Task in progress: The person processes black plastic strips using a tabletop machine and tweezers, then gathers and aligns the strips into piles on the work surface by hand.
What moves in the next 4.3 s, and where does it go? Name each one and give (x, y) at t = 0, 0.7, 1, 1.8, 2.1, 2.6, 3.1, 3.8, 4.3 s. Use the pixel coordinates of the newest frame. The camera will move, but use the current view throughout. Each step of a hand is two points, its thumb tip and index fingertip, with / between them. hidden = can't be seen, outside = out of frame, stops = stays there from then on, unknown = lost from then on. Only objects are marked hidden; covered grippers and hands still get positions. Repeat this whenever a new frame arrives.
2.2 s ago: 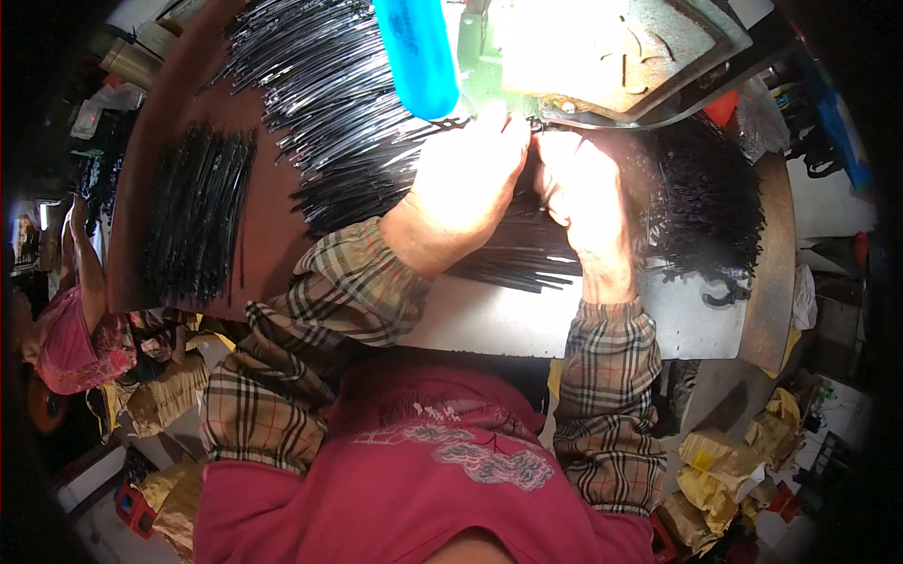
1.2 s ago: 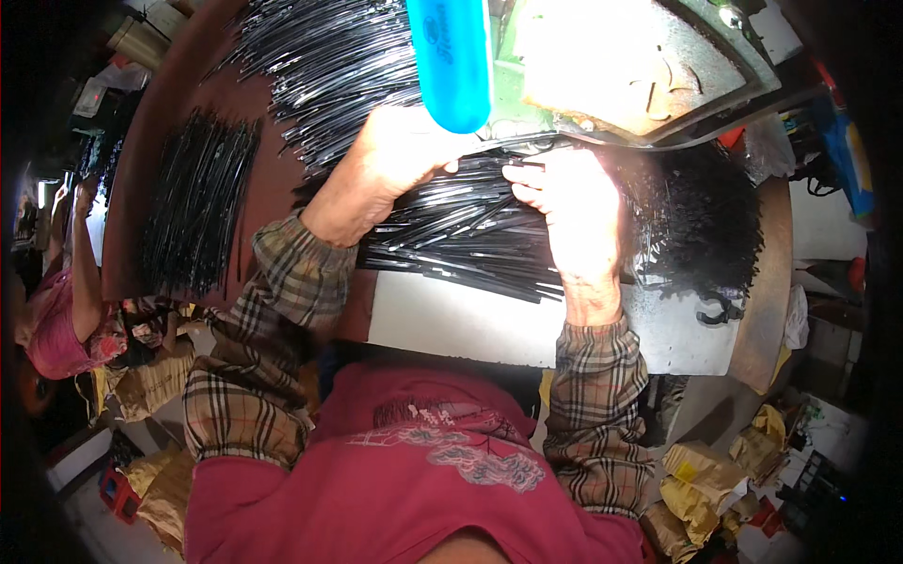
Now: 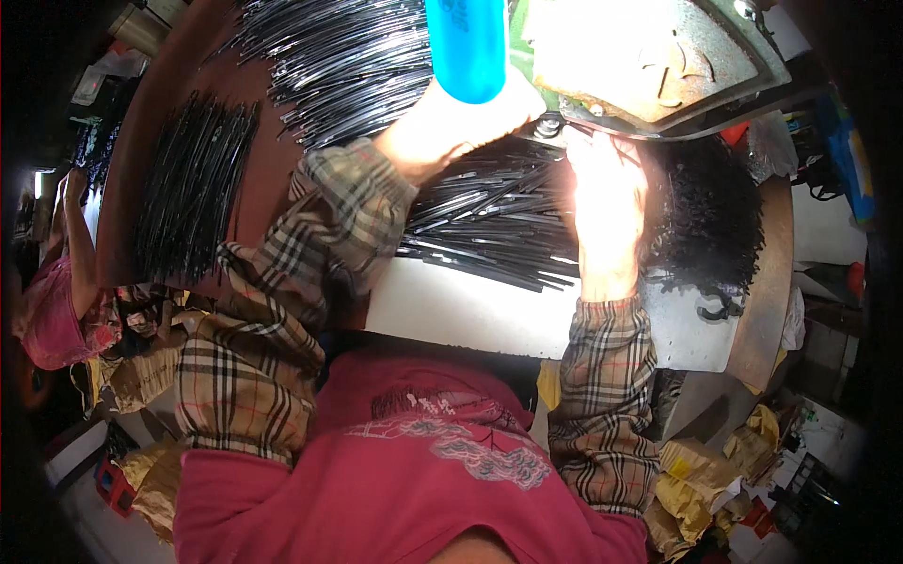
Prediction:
black channel strip: hidden hidden hidden (513, 129) (490, 137) (436, 205) (445, 219) (470, 210) (471, 214)
flat black strip: (578, 130) (579, 129) (580, 129) (555, 150) (544, 166) (437, 225) (453, 235) (479, 211) (480, 215)
thin black rod: hidden hidden hidden hidden hidden hidden (627, 257) (536, 236) (517, 246)
left hand: (528, 115)/(534, 120) (545, 104)/(553, 113) (531, 104)/(515, 118) (495, 129)/(500, 105) (469, 147)/(481, 129) (431, 147)/(449, 140) (480, 186)/(483, 163) (517, 166)/(518, 130) (517, 168)/(522, 140)
right hand: (591, 138)/(588, 133) (590, 139)/(588, 134) (593, 142)/(587, 130) (612, 168)/(606, 160) (602, 196)/(598, 189) (519, 290)/(522, 280) (639, 267)/(643, 259) (533, 154)/(534, 148) (535, 159)/(531, 153)

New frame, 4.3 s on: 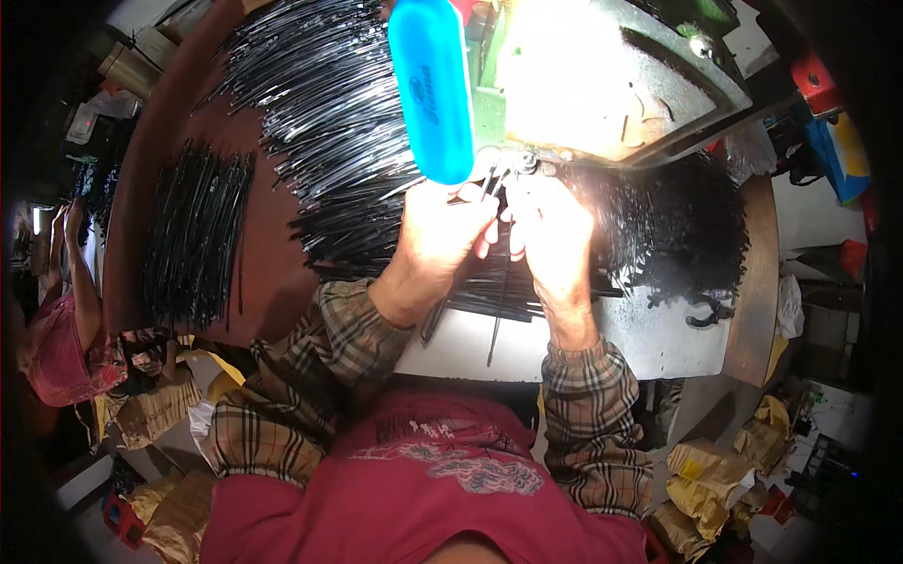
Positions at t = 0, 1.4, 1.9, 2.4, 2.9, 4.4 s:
black channel strip: (460, 254) (492, 212) (472, 238) (471, 228) (487, 212) (482, 229)
flat black strip: (468, 254) (500, 214) (483, 244) (481, 237) (492, 224) (492, 240)
thin black rod: (505, 279) (519, 277) (520, 277) (490, 270) (493, 258) (500, 273)
left hand: (499, 207)/(502, 178) (526, 202)/(533, 180) (477, 269)/(483, 259) (470, 270)/(474, 265) (485, 255)/(488, 248) (489, 251)/(498, 251)
right hand: (516, 195)/(512, 189) (556, 177)/(533, 177) (550, 175)/(534, 180) (536, 181)/(523, 184) (539, 176)/(527, 179) (542, 175)/(526, 180)

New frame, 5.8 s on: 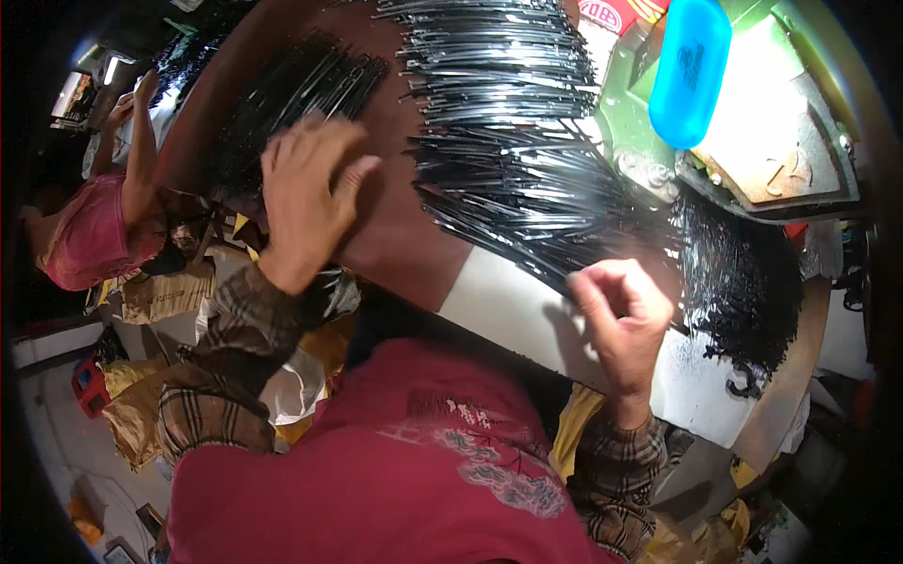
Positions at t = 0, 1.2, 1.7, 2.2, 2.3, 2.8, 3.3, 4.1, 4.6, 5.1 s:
flat black strip: hidden (562, 270) (533, 207) hidden hidden hidden (610, 193) (638, 176) (636, 175) (647, 176)
left hand: (365, 170)/(365, 143) (511, 243)/(519, 220) (533, 217)/(541, 207) (527, 204)/(534, 196) (541, 203)/(551, 187) (563, 222)/(572, 215) (601, 200)/(607, 189) (633, 178)/(641, 167) (615, 200)/(651, 166) (618, 179)/(655, 164)
right hand: (578, 280)/(589, 276) (568, 281)/(573, 276) (709, 291)/(714, 286) (704, 269)/(707, 259) (707, 250)/(716, 247) (739, 250)/(740, 252) (642, 219)/(639, 200) (659, 205)/(652, 196) (672, 199)/(662, 188) (665, 208)/(660, 202)

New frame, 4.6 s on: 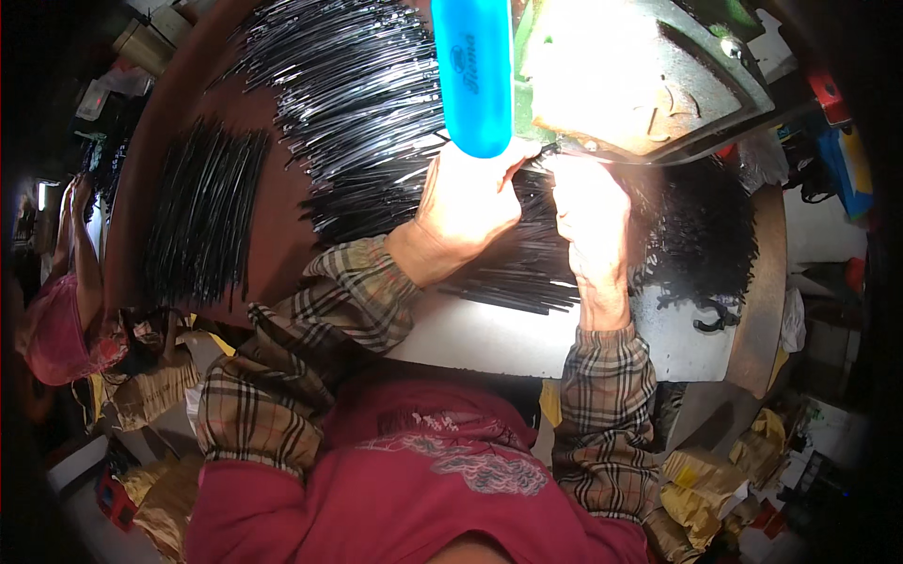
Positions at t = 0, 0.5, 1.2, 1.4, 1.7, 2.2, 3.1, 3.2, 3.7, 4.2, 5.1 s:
flat black strip: (525, 162) (532, 161) (532, 159) (533, 159) hidden hidden (468, 240) (466, 237) (462, 241) (483, 230) (555, 259)
left hand: (511, 193)/(537, 148) (505, 174)/(536, 147) (500, 179)/(535, 149) (497, 180)/(534, 150) (504, 183)/(538, 147) (521, 198)/(500, 195) (443, 235)/(435, 240) (448, 237)/(440, 242) (448, 246)/(441, 252) (453, 225)/(454, 227) (234, 188)/(270, 183)
right hand: (568, 174)/(556, 165) (565, 183)/(559, 179) (562, 184)/(559, 177) (562, 185)/(557, 179) (562, 186)/(556, 178) (543, 207)/(539, 204) (530, 219)/(527, 198) (529, 217)/(525, 198) (523, 229)/(524, 207) (508, 226)/(504, 198) (547, 226)/(538, 214)

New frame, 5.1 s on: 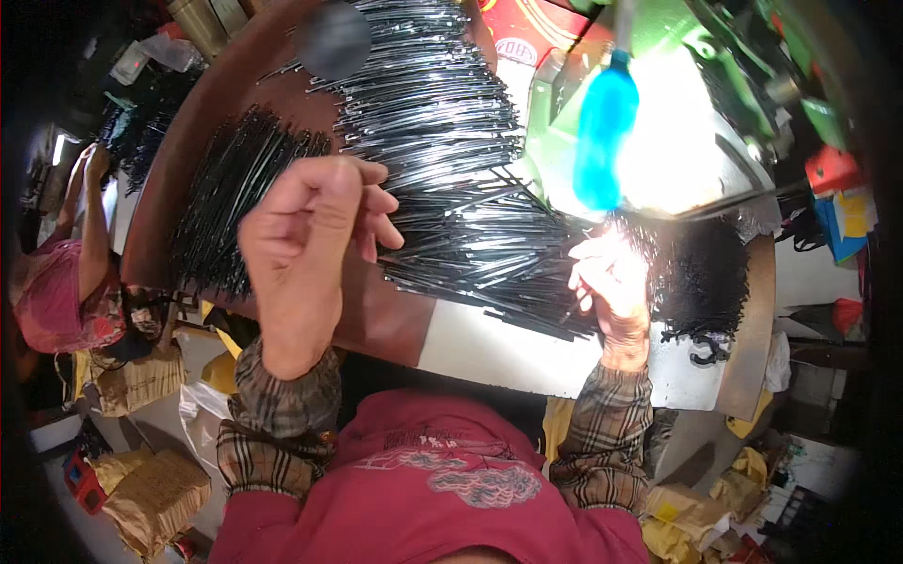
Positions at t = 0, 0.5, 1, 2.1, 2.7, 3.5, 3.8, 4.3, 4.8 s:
flat black strip: (587, 292) (582, 299) (608, 274) (588, 271) (600, 257) (598, 256) (597, 256) (591, 253) (597, 248)
black channel strip: hidden hidden hidden hidden (554, 209) (557, 217) (556, 217) (555, 216) (572, 209)
right hand: (583, 264)/(574, 253) (588, 264)/(586, 250) (591, 264)/(582, 255) (558, 272)/(550, 269) (580, 241)/(569, 233) (583, 239)/(573, 229) (583, 238)/(574, 229) (587, 236)/(575, 224) (599, 224)/(586, 216)

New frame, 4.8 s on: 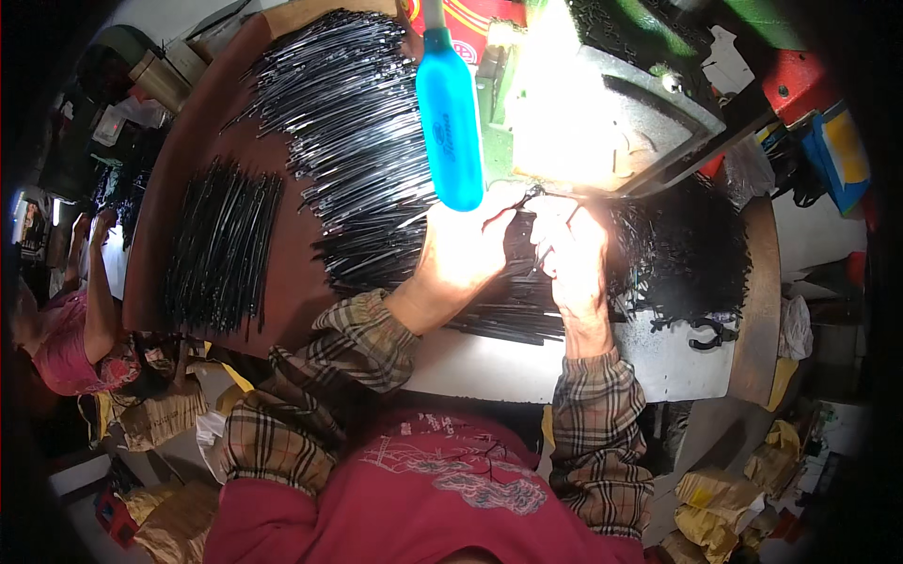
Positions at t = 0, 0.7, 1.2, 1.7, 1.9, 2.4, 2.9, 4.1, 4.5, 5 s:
flat black strip: (553, 243) (559, 242) (560, 242) (558, 241) (558, 244) (551, 233) (551, 219) (565, 191) stops
black channel strip: (514, 206) (504, 204) (504, 204) (503, 204) (494, 214) (503, 208) (512, 200) hidden hidden hidden
left hand: (516, 220)/(524, 194) (490, 239)/(524, 202) (491, 240)/(524, 201) (495, 239)/(525, 199) (479, 236)/(503, 206) (497, 209)/(503, 213) (508, 194)/(502, 212) (524, 189)/(524, 169) (511, 181)/(521, 184) (512, 193)/(519, 175)
right hand: (551, 217)/(537, 210) (549, 216)/(536, 214) (549, 216)/(536, 214) (549, 217)/(537, 217) (556, 216)/(544, 217) (566, 222)/(559, 224) (569, 215)/(559, 215) (577, 205)/(572, 195) (575, 205)/(563, 200) (580, 203)/(573, 197)

